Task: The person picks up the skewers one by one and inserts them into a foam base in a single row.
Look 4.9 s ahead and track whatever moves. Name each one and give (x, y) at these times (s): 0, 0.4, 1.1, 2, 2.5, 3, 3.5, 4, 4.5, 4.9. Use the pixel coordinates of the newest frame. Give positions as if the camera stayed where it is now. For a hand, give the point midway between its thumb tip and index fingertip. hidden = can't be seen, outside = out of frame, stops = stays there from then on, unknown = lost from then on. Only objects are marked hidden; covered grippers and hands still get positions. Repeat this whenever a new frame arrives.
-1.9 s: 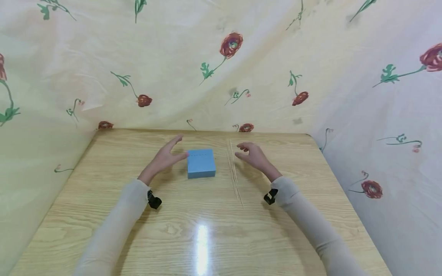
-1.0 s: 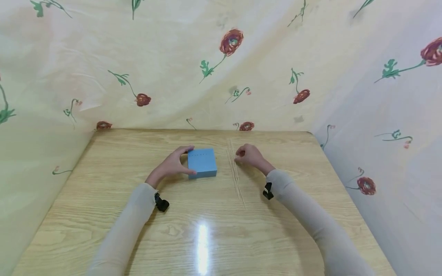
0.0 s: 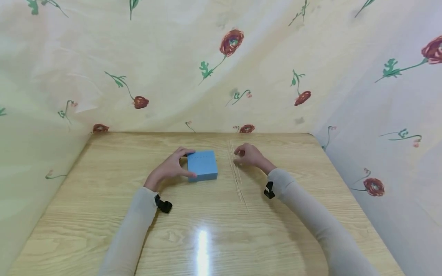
thin wooden skewer: hidden hidden (240, 159) (248, 159) (251, 160) (247, 156) (240, 140) (232, 128) (221, 118) (210, 126)
right hand: (242, 158) (242, 159) (247, 159) (258, 161) (261, 162) (255, 155) (246, 140) (238, 131) (225, 126) (215, 130)

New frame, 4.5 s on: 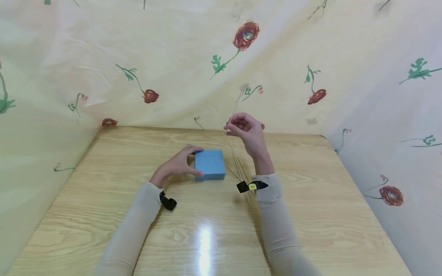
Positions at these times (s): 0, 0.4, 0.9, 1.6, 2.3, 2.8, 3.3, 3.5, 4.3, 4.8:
thin wooden skewer: (232, 115) (221, 123) (214, 130) (206, 132) (203, 135) (202, 135) stops
right hand: (236, 123) (226, 127) (218, 136) (210, 139) (207, 140) (207, 139) (206, 139) (206, 140) stops

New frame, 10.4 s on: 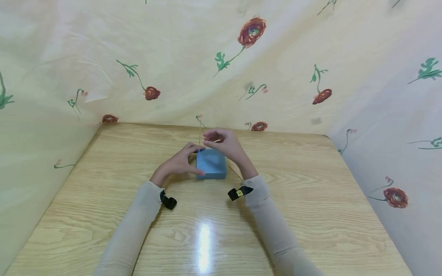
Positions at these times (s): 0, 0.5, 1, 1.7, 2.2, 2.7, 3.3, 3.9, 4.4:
thin wooden skewer: hidden (249, 186) (249, 186) (249, 186) (257, 182) (255, 178) (252, 167) (249, 154) (246, 139)
right hand: (211, 140) (230, 147) (245, 165) (249, 180) (254, 180) (255, 178) (255, 168) (253, 154) (251, 140)

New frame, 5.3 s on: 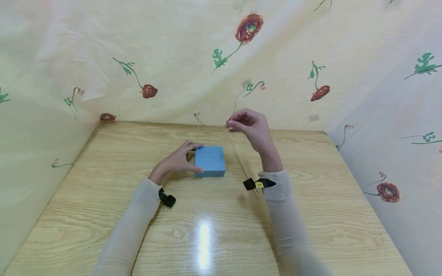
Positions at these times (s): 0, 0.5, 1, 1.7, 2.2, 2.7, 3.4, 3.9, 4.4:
thin wooden skewer: (231, 119) (222, 120) (210, 128) (208, 131) stops
right hand: (237, 122) (228, 121) (217, 126) (214, 128) (213, 129) (213, 129) (210, 133) stops

